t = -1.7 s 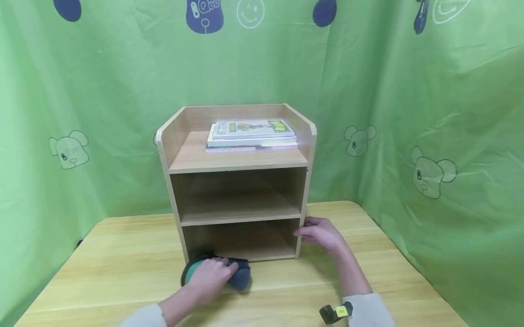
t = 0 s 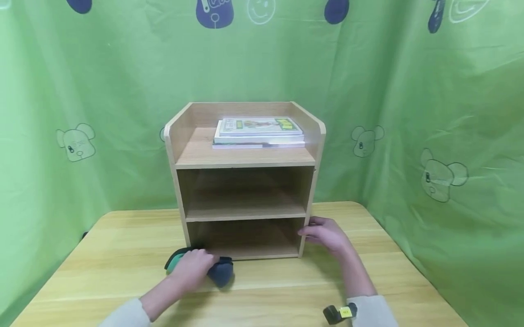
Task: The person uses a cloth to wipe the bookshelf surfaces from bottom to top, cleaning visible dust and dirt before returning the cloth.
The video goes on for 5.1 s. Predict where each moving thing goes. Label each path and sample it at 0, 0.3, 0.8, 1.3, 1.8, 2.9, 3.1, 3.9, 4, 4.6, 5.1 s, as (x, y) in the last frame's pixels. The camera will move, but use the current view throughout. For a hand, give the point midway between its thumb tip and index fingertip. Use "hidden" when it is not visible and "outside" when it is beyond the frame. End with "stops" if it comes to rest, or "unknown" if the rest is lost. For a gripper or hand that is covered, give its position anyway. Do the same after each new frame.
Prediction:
dark blue and green cloth: (200, 265) (198, 266) (223, 267) (279, 265) (266, 262) (200, 267) (205, 267) (253, 271) stops
left hand: (223, 265) (221, 265) (247, 265) (298, 266) (283, 266) (223, 266) (230, 266) (279, 276) (282, 275) (224, 175) (196, 186)

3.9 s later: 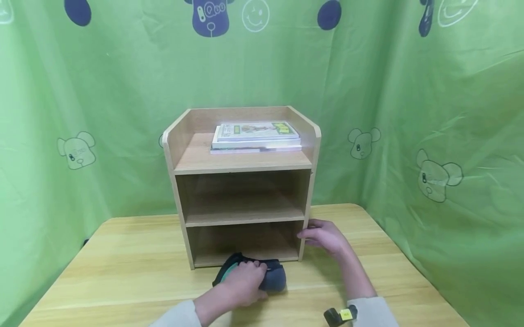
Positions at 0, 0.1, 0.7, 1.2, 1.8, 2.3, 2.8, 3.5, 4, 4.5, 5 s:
dark blue and green cloth: (252, 274) (253, 275) (251, 277) (251, 277) (251, 277) (251, 277) (251, 277) (249, 277) (247, 277) (250, 276) (253, 239)
left hand: (278, 279) (281, 278) (222, 179) (195, 190) (204, 209) stops
right hand: (312, 229) (312, 228) (312, 228) (312, 228) (312, 229) (312, 229) (313, 240) (260, 256) (252, 278) (258, 271) (266, 231)

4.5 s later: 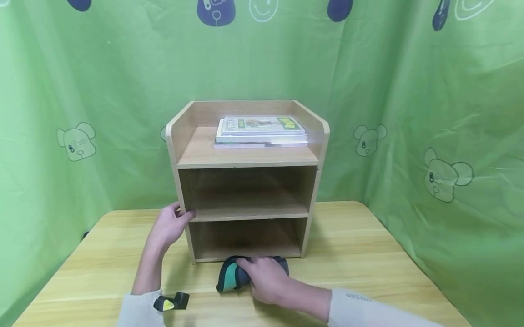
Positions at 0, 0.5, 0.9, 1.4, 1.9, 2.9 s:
dark blue and green cloth: (252, 272) (257, 236) (298, 106) (312, 121) (312, 117) hidden
right hand: (261, 268) (271, 228) (320, 111) (324, 120) (320, 116) unknown

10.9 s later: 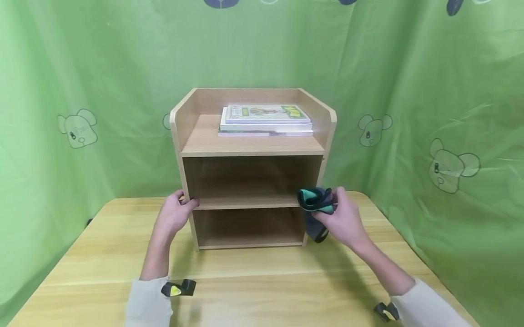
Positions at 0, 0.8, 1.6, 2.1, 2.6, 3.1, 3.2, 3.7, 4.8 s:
dark blue and green cloth: (316, 210) (307, 239) (324, 197) (345, 128) (337, 160) (321, 211) (318, 217) (311, 236) (352, 128)
right hand: (332, 206) (319, 237) (332, 192) (349, 128) (342, 155) (327, 205) (326, 210) (319, 235) (349, 131)

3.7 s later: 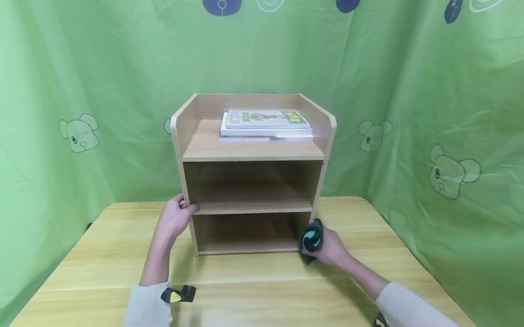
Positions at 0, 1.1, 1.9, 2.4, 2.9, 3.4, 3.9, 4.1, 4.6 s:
dark blue and green cloth: (311, 241) (352, 132) (330, 202) (333, 194) (337, 186) (361, 113) (351, 150) (347, 163) (326, 213)
right hand: (319, 240) (349, 135) (334, 202) unknown

